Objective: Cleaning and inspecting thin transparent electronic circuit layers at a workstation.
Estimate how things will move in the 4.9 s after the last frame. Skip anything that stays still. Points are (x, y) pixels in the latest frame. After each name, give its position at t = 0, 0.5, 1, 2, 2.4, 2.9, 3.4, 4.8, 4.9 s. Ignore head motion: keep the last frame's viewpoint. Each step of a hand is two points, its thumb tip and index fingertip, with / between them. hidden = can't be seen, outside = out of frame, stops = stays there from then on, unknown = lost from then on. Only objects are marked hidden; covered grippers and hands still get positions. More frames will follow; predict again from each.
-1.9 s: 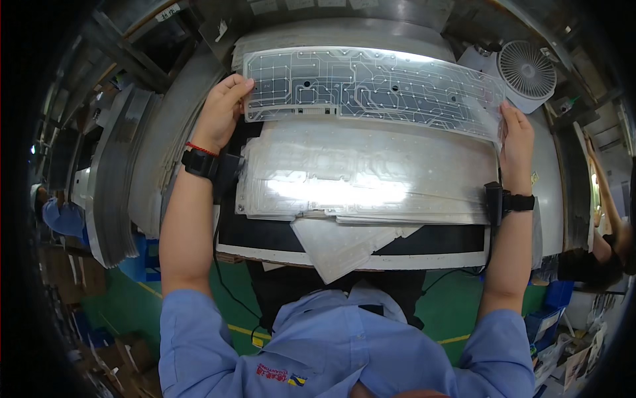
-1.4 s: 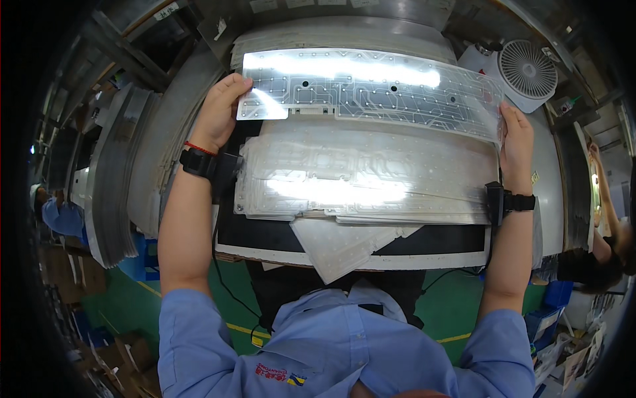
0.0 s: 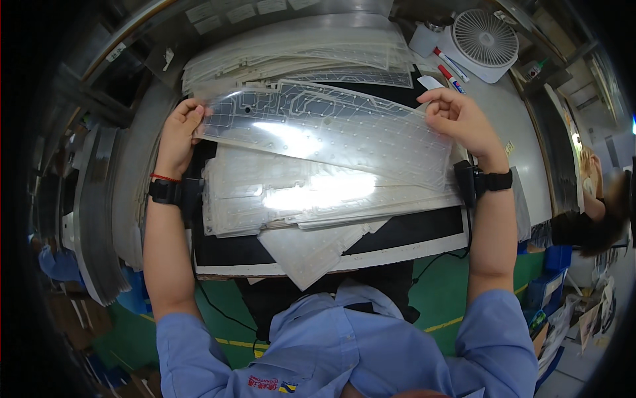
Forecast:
white wiping cloth: (431, 84) (431, 84) (431, 84) (431, 84) (431, 84) (431, 84) (431, 84) (460, 112) (460, 111)
right hand: (430, 119)/(420, 103) (430, 123)/(420, 109) (429, 123)/(419, 110) (430, 123)/(420, 111) (430, 123)/(422, 113) (429, 124)/(422, 113) (431, 120)/(423, 111) (464, 111)/(472, 107) (466, 111)/(473, 110)

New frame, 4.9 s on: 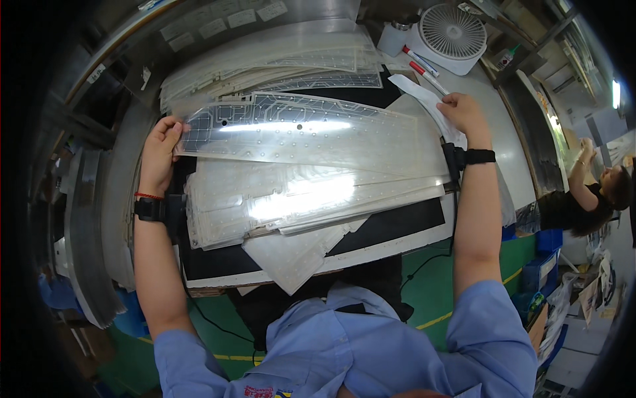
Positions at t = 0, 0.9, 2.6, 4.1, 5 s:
transparent circuit sheet: (300, 129) (290, 144) (287, 166) (299, 119) (302, 112)
white wiping cloth: (433, 105) (418, 58) (391, 152) hidden hidden
right hand: (439, 105)/(446, 103) (414, 30)/(406, 24) (405, 171)/(394, 160) (407, 83)/(402, 89) (428, 79)/(410, 74)

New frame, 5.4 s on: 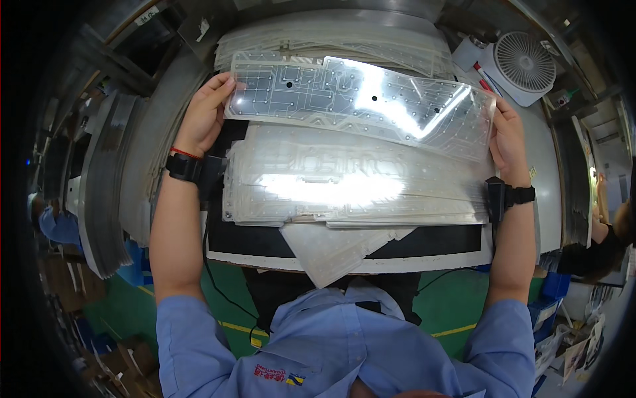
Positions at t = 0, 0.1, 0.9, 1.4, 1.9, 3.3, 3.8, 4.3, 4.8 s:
transparent circuit sheet: (368, 100) (368, 100) (356, 111) (343, 96) (336, 44) hidden hidden hidden hidden
transparent circuit sheet: hidden hidden hidden hidden (359, 154) (362, 134) (360, 135) (385, 141) (386, 143)
white wiping cloth: hidden hidden hidden hidden hidden hidden (491, 136) (489, 139) (506, 140)
left hand: (230, 81)/(241, 76) (230, 81)/(241, 76) (240, 87)/(253, 89) (225, 85)/(233, 84) (207, 72)/(218, 64) (248, 94)/(254, 83) (241, 88)/(263, 80) (300, 192)/(324, 131) (306, 194)/(337, 138)
right hand: (489, 100)/(480, 92) (491, 101)/(483, 93) (469, 111)/(464, 108) (485, 101)/(479, 95) (468, 120)/(467, 114) (470, 116)/(469, 113) (499, 98)/(489, 98) (494, 130)/(500, 137) (526, 105)/(512, 102)

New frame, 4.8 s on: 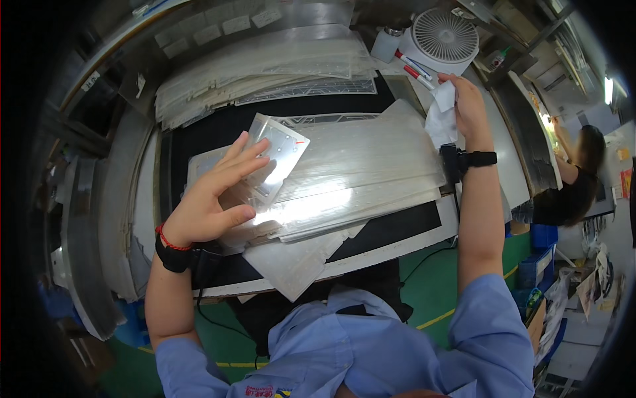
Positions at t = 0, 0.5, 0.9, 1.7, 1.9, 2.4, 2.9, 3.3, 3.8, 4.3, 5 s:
white wiping cloth: (441, 114) (408, 274) (411, 197) (412, 59) (402, 56) (357, 94) (344, 149) (347, 153) stops
left hand: (253, 217)/(269, 160) (257, 211)/(269, 154) (257, 214)/(269, 158) (268, 225)/(282, 180) (268, 226)/(279, 182) (265, 222)/(280, 192) stops
right hand: (453, 76)/(439, 77) (436, 247)/(433, 240) (437, 147)/(431, 135) (424, 38)/(411, 28) (412, 35)/(397, 25) (371, 91)/(342, 85) (335, 201)/(313, 193) (337, 203)/(313, 191) (334, 200)/(310, 189) (337, 202)/(314, 189) (340, 203)/(318, 191)

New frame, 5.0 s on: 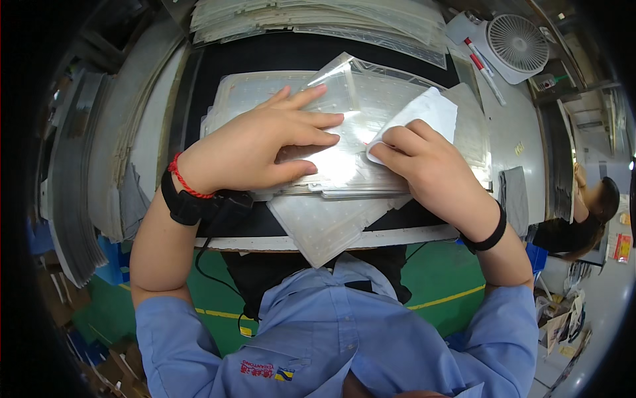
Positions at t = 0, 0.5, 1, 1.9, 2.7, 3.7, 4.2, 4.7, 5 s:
transparent circuit sheet: (375, 106) (373, 105) (372, 104) (373, 106) (373, 104) (372, 106) (354, 95) (347, 81) (360, 75)
white wiping cloth: (423, 117) (419, 116) (399, 143) (421, 133) (423, 130) (437, 144) (511, 108) hidden hidden
right hand: (397, 170)/(376, 150) (394, 166)/(374, 148) (405, 130)/(390, 109) (388, 173)/(370, 141) (388, 171)/(364, 138) (411, 176)/(386, 152) (534, 87)/(544, 73) (471, 102)/(464, 95) (483, 92)/(478, 95)

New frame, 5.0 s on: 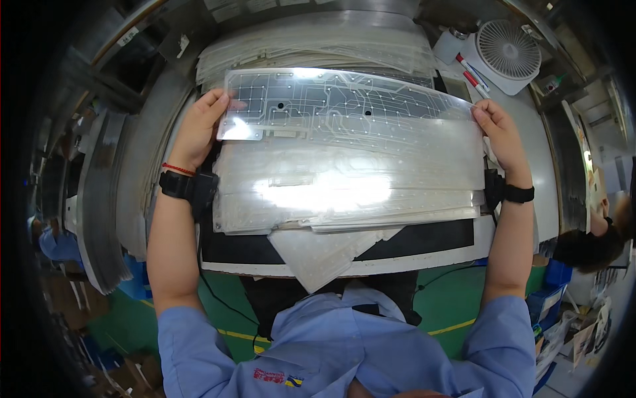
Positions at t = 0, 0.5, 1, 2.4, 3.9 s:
transparent circuit sheet: (353, 111) (351, 118) (357, 125) (328, 65) (314, 47)
left hand: (226, 95)/(237, 95) (227, 98)/(236, 99) (230, 100)/(239, 98) (201, 86)/(215, 82) (231, 104)/(241, 102)
right hand: (475, 111)/(470, 114) (468, 116)/(465, 106) (455, 132)/(451, 112) (473, 89)/(472, 80) (469, 114)/(465, 109)

